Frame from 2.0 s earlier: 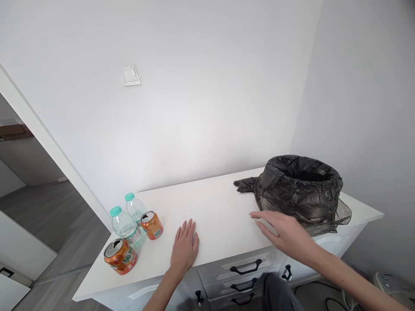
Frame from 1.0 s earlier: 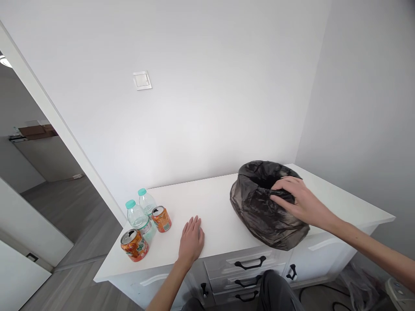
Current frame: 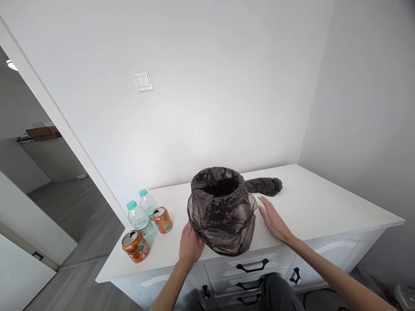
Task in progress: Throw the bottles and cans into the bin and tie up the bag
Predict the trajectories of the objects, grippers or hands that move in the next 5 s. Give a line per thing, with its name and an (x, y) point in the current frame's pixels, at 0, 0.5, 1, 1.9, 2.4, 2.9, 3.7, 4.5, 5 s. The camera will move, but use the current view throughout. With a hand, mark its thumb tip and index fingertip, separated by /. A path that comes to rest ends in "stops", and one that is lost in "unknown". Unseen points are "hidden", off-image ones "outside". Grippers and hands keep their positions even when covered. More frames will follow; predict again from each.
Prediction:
clear bottle with teal cap: (149, 206) (149, 206) (149, 206) (149, 206) (149, 206) (149, 206) (207, 160) (210, 186) (208, 199)
left hand: (200, 233)/(203, 221) (200, 233)/(203, 222) (201, 237)/(203, 225) (201, 239)/(204, 227) (193, 234)/(195, 224) (154, 189)/(146, 184) (206, 142)/(200, 141) (217, 183)/(215, 180) (195, 186)/(198, 184)
right hand: (260, 207)/(258, 196) (254, 217)/(254, 207) (255, 217)/(254, 208) (257, 219)/(255, 209) (257, 217)/(254, 207) stops

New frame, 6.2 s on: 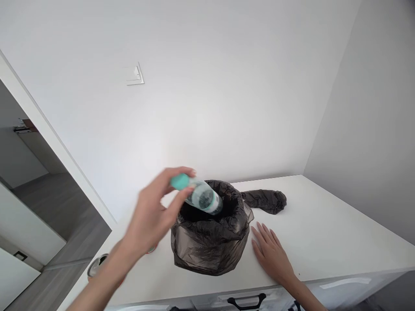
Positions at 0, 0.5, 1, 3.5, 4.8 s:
clear bottle with teal cap: (200, 194) (217, 225) stops
orange soda can: (99, 268) (99, 268) (99, 268) (192, 185) (205, 217)
left hand: (203, 187)/(203, 179) (235, 236)/(234, 213) (211, 279)/(232, 270) (197, 192)/(199, 173) (172, 208)/(177, 215)
right hand: (253, 243)/(252, 228) (253, 241)/(251, 227) (254, 242)/(252, 228) (253, 242)/(252, 228) (255, 203)/(244, 206)

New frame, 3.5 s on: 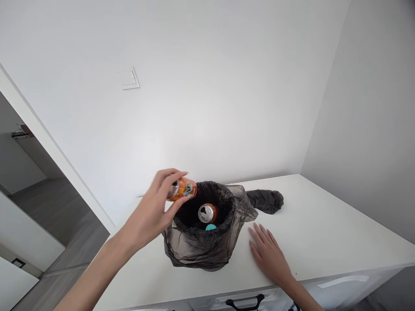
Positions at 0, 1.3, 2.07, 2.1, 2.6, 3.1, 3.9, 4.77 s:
black trash bag: (206, 232) (201, 237) (186, 202) (186, 203) (191, 223) (193, 217) (198, 208) (259, 159)
clear bottle with teal cap: hidden hidden (186, 227) (186, 227) hidden hidden (188, 219) (218, 193)
clear bottle with teal cap: (211, 228) (211, 228) (211, 228) (211, 228) hidden hidden (208, 216) (303, 147)
orange soda can: (182, 189) (190, 221) (190, 221) (190, 221) (190, 221) (190, 221) hidden hidden
left hand: (189, 195)/(191, 176) (167, 211)/(173, 218) (151, 173)/(139, 159) (149, 173)/(136, 159) (123, 215)/(120, 206) (181, 202)/(181, 190) (186, 170)/(181, 170) (174, 85)/(157, 77)
right hand: (251, 243)/(249, 229) (250, 205)/(240, 207) (252, 150)/(255, 161) (255, 149)/(257, 160) (288, 193)/(274, 187) (234, 200)/(231, 190) (213, 153)/(218, 169) unknown

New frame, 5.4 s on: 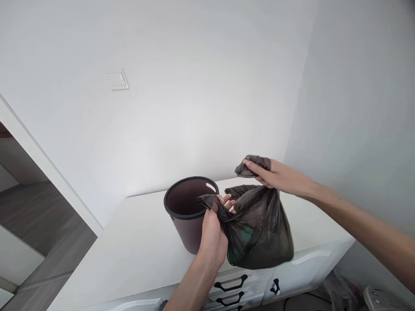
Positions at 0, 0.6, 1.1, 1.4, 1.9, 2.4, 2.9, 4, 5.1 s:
black trash bag: (257, 226) (231, 226) (231, 228) (229, 237) (229, 240) (241, 245) (240, 244) (248, 241) (279, 217)
left hand: (219, 195)/(222, 199) (210, 191)/(218, 189) (210, 191)/(215, 193) (221, 201)/(229, 196) (234, 218)/(222, 182) (228, 224)/(234, 219) (230, 217)/(233, 225) (216, 223)/(217, 227) (209, 244)/(213, 250)
right hand: (245, 162)/(260, 176) (220, 203)/(228, 210) (229, 199)/(240, 205) (229, 196)/(238, 202) (220, 207)/(219, 215) unknown

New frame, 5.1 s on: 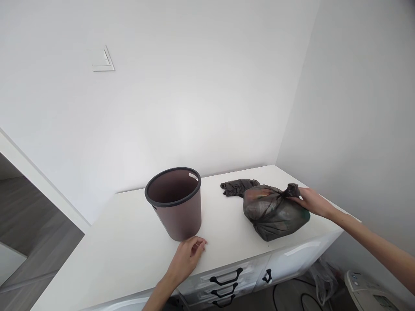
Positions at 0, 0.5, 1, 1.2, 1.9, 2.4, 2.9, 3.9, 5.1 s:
spare black trash bag: (239, 187) (239, 187) (239, 187) (239, 187) (217, 184) (212, 200) (211, 214) (223, 247) (229, 252)
left hand: (205, 242)/(208, 248) (203, 241)/(205, 245) (202, 242)/(203, 248) (202, 242)/(203, 247) (199, 241)/(201, 245) (197, 240)/(199, 244) (200, 243)/(200, 242) (210, 250)/(212, 246) (225, 268)/(210, 227)
right hand: (288, 196)/(286, 200) (292, 208)/(287, 196) (228, 221)/(225, 209) (223, 210)/(225, 201) (220, 209)/(224, 203) (222, 246)/(221, 236) (228, 264)/(224, 253) (265, 254)/(249, 233) (250, 252)/(245, 260)

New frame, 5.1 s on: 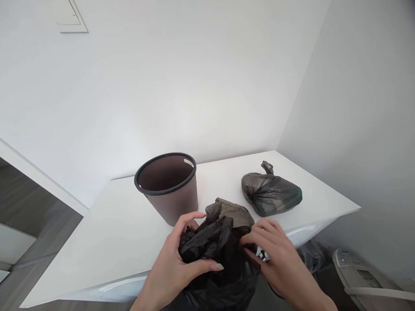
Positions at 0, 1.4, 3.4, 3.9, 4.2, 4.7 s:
spare black trash bag: (219, 251) (201, 248) (188, 242) (113, 204) (128, 196) (143, 189)
left hand: (216, 261)/(202, 218) (208, 256)/(199, 226) outside/(174, 262) (61, 222)/(80, 199) unknown
right hand: (244, 244)/(238, 250) (217, 264)/(214, 256) unknown

